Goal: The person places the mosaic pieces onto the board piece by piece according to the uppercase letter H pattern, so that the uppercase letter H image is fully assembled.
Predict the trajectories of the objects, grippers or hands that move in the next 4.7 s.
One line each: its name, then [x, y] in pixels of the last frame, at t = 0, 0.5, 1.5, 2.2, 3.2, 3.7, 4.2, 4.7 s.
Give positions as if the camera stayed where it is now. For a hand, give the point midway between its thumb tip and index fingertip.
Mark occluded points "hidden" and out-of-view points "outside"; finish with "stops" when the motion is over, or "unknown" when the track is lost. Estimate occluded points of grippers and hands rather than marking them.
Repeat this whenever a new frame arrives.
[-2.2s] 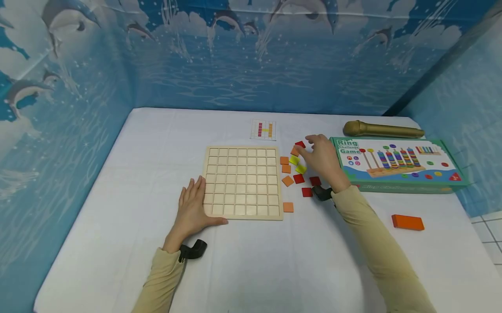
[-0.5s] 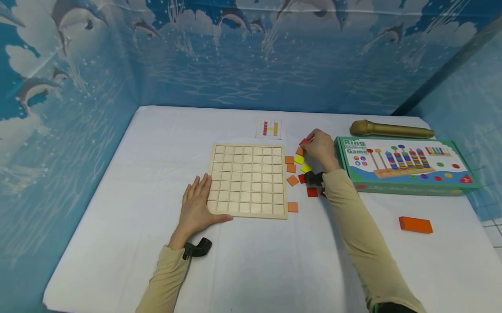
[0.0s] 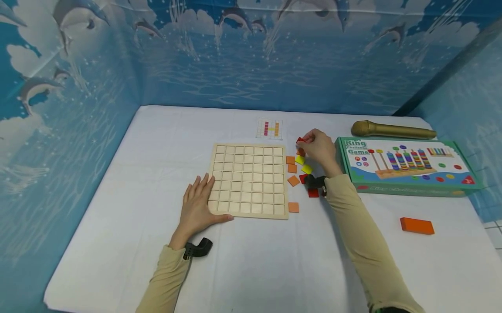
red square tile: [300, 141] [276, 141] [240, 156] stops
right hand: [310, 142] [287, 143] [249, 154] [248, 157] [254, 155] [287, 149] [305, 166] [308, 178]

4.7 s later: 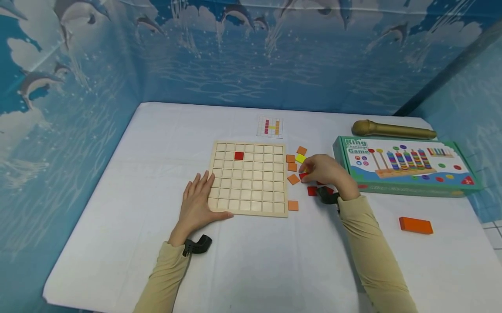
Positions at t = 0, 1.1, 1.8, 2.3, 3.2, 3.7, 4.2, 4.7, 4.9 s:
red square tile: [304, 177] [306, 179] [264, 161] [241, 162] stops
right hand: [308, 177] [311, 179] [273, 160] [251, 160] [247, 162] [248, 163] [252, 162] [289, 153] [301, 157]

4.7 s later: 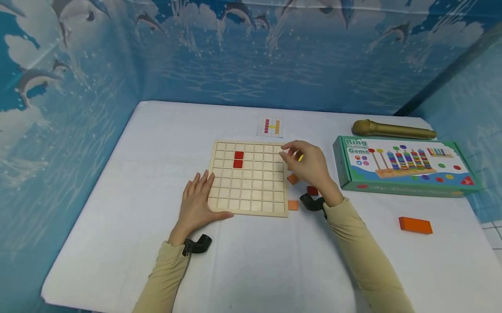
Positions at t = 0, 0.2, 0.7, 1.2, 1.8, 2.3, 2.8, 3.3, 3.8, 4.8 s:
red square tile: [312, 190] [312, 190] [312, 190] [311, 190] [313, 191] [311, 192] [300, 183] [267, 167] [243, 169] [237, 173]
right hand: [289, 152] [302, 156] [314, 173] [317, 187] [320, 193] [319, 194] [308, 185] [277, 167] [253, 168] [247, 170]

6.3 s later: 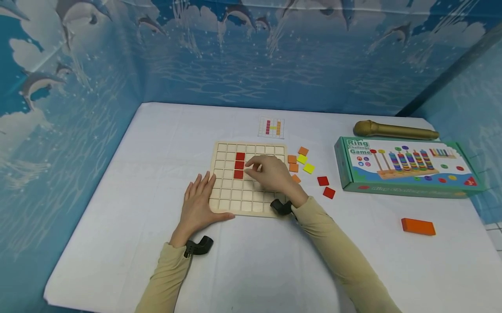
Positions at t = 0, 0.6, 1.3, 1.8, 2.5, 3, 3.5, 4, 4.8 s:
red square tile: [329, 193] [329, 193] [329, 193] [330, 190] [327, 193] [325, 196] [310, 187] [271, 179] [238, 182]
right hand: [254, 170] [297, 157] [335, 178] [336, 189] [337, 195] [334, 199] [320, 191] [282, 181] [248, 181]

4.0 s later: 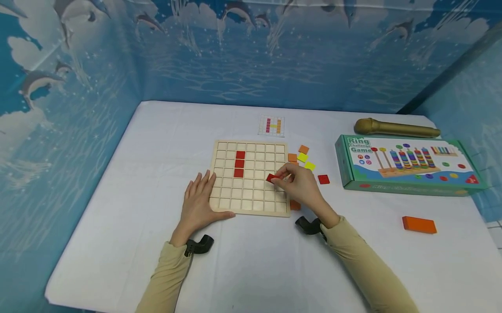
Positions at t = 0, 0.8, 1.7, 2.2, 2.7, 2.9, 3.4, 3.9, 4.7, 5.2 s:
red square tile: [271, 178] [238, 181] stops
right hand: [283, 180] [249, 180] [249, 181] [248, 181] [248, 183] [249, 184] [265, 172] [302, 161] [325, 177] [329, 179]

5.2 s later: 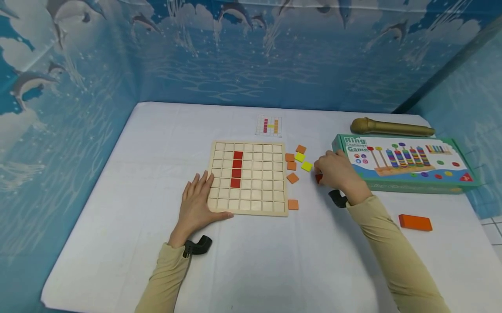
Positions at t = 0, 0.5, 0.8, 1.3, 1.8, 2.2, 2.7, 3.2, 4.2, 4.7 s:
red square tile: [318, 178] [316, 178] [313, 178] [292, 175] [262, 177] [244, 183] [234, 190] stops
right hand: [326, 179] [321, 181] [319, 181] [300, 177] [271, 176] [254, 182] [244, 188] [245, 191] [249, 192] [280, 164]

